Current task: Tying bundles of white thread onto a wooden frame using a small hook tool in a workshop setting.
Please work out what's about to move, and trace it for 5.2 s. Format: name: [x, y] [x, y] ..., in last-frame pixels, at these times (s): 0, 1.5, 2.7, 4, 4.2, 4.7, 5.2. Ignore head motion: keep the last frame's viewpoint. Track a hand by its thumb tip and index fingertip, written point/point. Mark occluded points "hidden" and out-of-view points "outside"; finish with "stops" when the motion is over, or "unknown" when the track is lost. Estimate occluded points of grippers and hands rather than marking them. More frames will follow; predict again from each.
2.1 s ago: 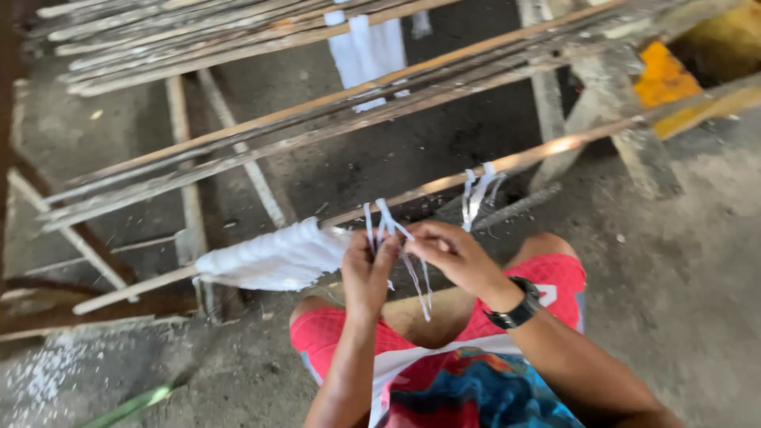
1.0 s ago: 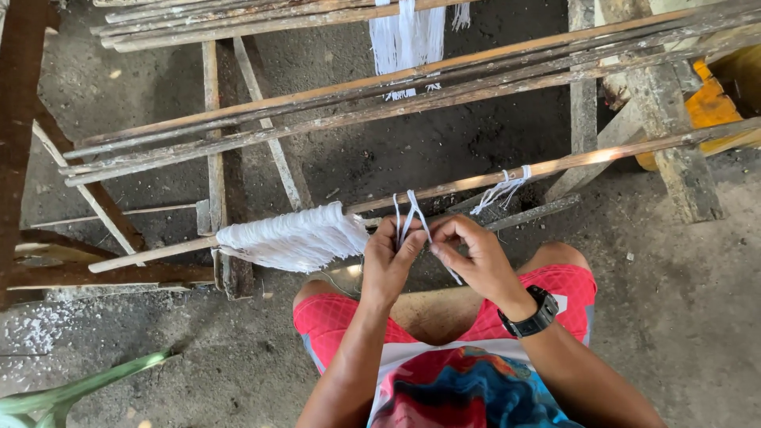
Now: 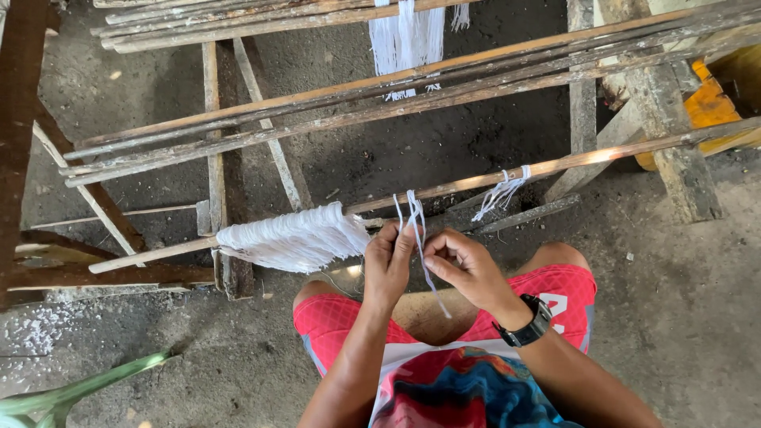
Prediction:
thin bunch of white threads: [416, 221] [410, 207] [410, 229] [405, 220] [393, 211] [393, 219] [401, 225]
left hand: [411, 226]/[421, 234] [398, 221]/[383, 186] [415, 243]/[413, 246] [373, 252]/[378, 243] [346, 255]/[354, 249] [361, 244]/[365, 227] [409, 246]/[411, 250]
right hand: [425, 264]/[427, 261] [567, 195]/[577, 185] [424, 233]/[425, 232] [380, 217]/[401, 245] [353, 227]/[350, 208] [397, 216]/[410, 233] [391, 242]/[402, 253]

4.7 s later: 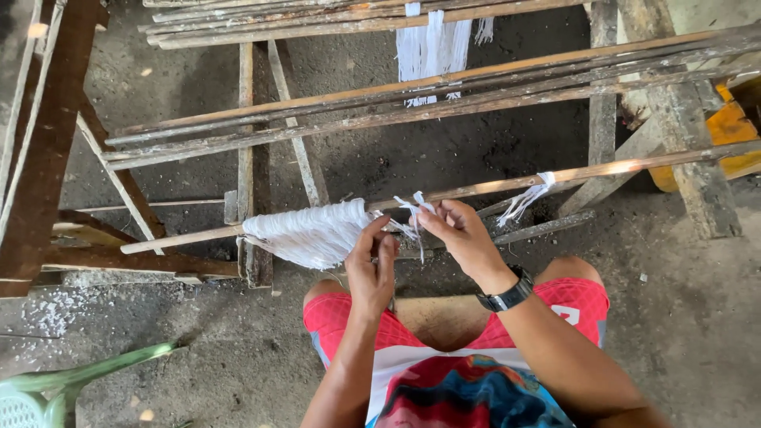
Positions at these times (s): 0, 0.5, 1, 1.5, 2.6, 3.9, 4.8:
thin bunch of white threads: [416, 215] [423, 221] [449, 225] [432, 225] hidden hidden hidden
small white thread bundle: hidden hidden hidden hidden [389, 226] [400, 239] [414, 237]
left hand: [384, 238]/[388, 222] [428, 245]/[429, 249] [397, 216]/[408, 220] [400, 233]/[405, 223] [398, 269]/[403, 265] [382, 240]/[387, 227] [422, 230]/[417, 228]
right hand: [421, 212]/[432, 230] [417, 234]/[427, 245] [454, 213]/[440, 221] [424, 236]/[422, 236] [492, 253]/[486, 251] [414, 229]/[419, 228] [428, 222]/[426, 214]

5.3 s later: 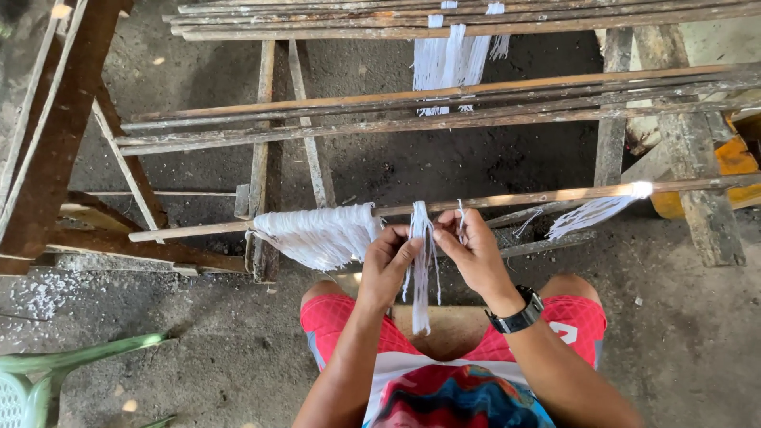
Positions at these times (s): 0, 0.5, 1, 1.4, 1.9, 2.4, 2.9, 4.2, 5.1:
small white thread bundle: [421, 247] [421, 245] [418, 230] [414, 233] [396, 239] [401, 236] [401, 220] [401, 220] [409, 241]
loose white thread strands: [461, 226] [459, 230] [460, 229] [475, 237] [460, 235] [450, 239] [451, 240] [465, 246] [449, 231]
left hand: [418, 238]/[418, 237] [415, 239]/[416, 236] [436, 244]/[421, 245] [431, 243]/[423, 250] [397, 231]/[411, 245] [420, 254]/[410, 253] [405, 287]/[398, 283] [426, 246]/[431, 237] [416, 241]/[407, 247]
right hand: [441, 234]/[446, 222] [441, 232]/[439, 233] [435, 226]/[430, 228] [473, 214]/[478, 224] [461, 217]/[453, 219] [444, 237]/[446, 236] [455, 233]/[447, 219] [476, 233]/[462, 221] [420, 255]/[419, 243]

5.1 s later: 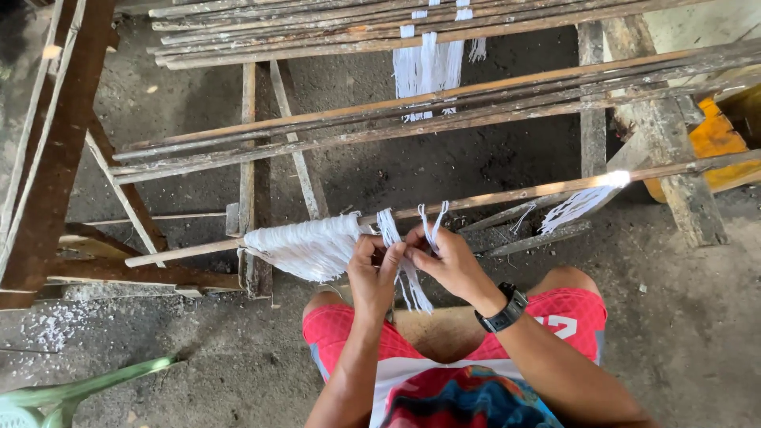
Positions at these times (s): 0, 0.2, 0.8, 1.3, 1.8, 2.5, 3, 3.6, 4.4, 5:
small white thread bundle: [395, 244] [396, 243] [393, 242] [393, 244] [391, 241] [392, 247] [395, 245] [383, 235] [394, 227] [394, 227]
loose white thread strands: [433, 231] [437, 231] [427, 225] [432, 230] [432, 229] [431, 228] [435, 238] [450, 234] [463, 246] [463, 253]
left hand: [401, 243]/[393, 250] [401, 243]/[403, 249] [396, 248]/[391, 251] [391, 244]/[390, 244] [397, 239]/[394, 241] [391, 228]/[393, 242] [411, 253]/[405, 254] [384, 253]/[388, 256] [436, 262]/[445, 249] [453, 260]/[458, 265]
right hand: [407, 256]/[405, 244] [414, 254]/[413, 243] [400, 245]/[399, 239] [410, 239]/[407, 239] [408, 229]/[404, 229] [401, 256]/[404, 245] [413, 270]/[413, 263] [443, 260]/[443, 255] [478, 271]/[472, 271] [485, 265]/[477, 268]

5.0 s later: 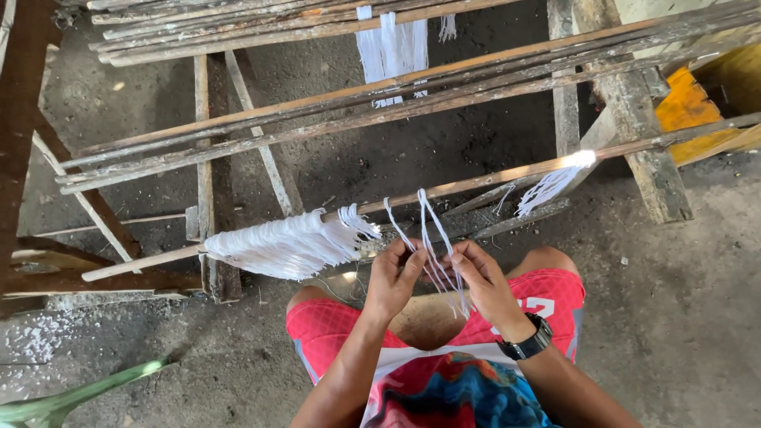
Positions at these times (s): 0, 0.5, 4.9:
loose white thread strands: [430, 244] [462, 199] hidden
left hand: [421, 252]/[426, 256] [483, 211]/[481, 198] [419, 286]/[426, 274]
right hand: [453, 255]/[445, 258] [573, 226]/[562, 210] [594, 162]/[610, 154]

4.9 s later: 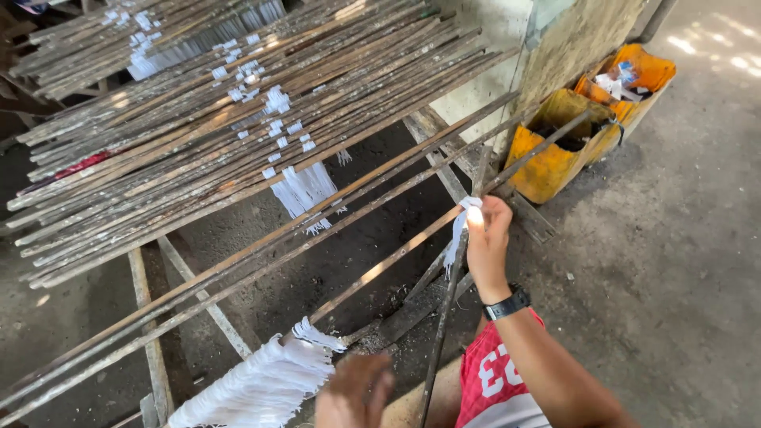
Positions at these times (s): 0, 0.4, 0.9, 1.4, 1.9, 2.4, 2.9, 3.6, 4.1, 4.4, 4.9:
dark wooden stick: [452, 285] [475, 267] [607, 235] [474, 298] [224, 218] [320, 152] [317, 169] [291, 178] [292, 169] stops
white thread tassel: [460, 229] [491, 243] [705, 163] [628, 126] [303, 110] [326, 174] [307, 190] stops
left hand: [387, 368]/[389, 354] [366, 294]/[358, 283] [358, 293]/[349, 284] [402, 398]/[406, 380] [208, 259]/[193, 248] [211, 200]/[199, 192] [239, 217]/[215, 199] [220, 181]/[181, 168] [220, 173]/[185, 165] [221, 178]/[185, 171] [231, 229]/[195, 201]
right hand: [474, 214]/[483, 204] [486, 197]/[474, 181] outside/[742, 70] [648, 69]/outside [319, 126]/[321, 121] [370, 171]/[358, 151] [390, 133]/[400, 114] [403, 120]/[398, 68] [404, 110]/[391, 64] [396, 121]/[388, 72] [371, 301]/[359, 277]

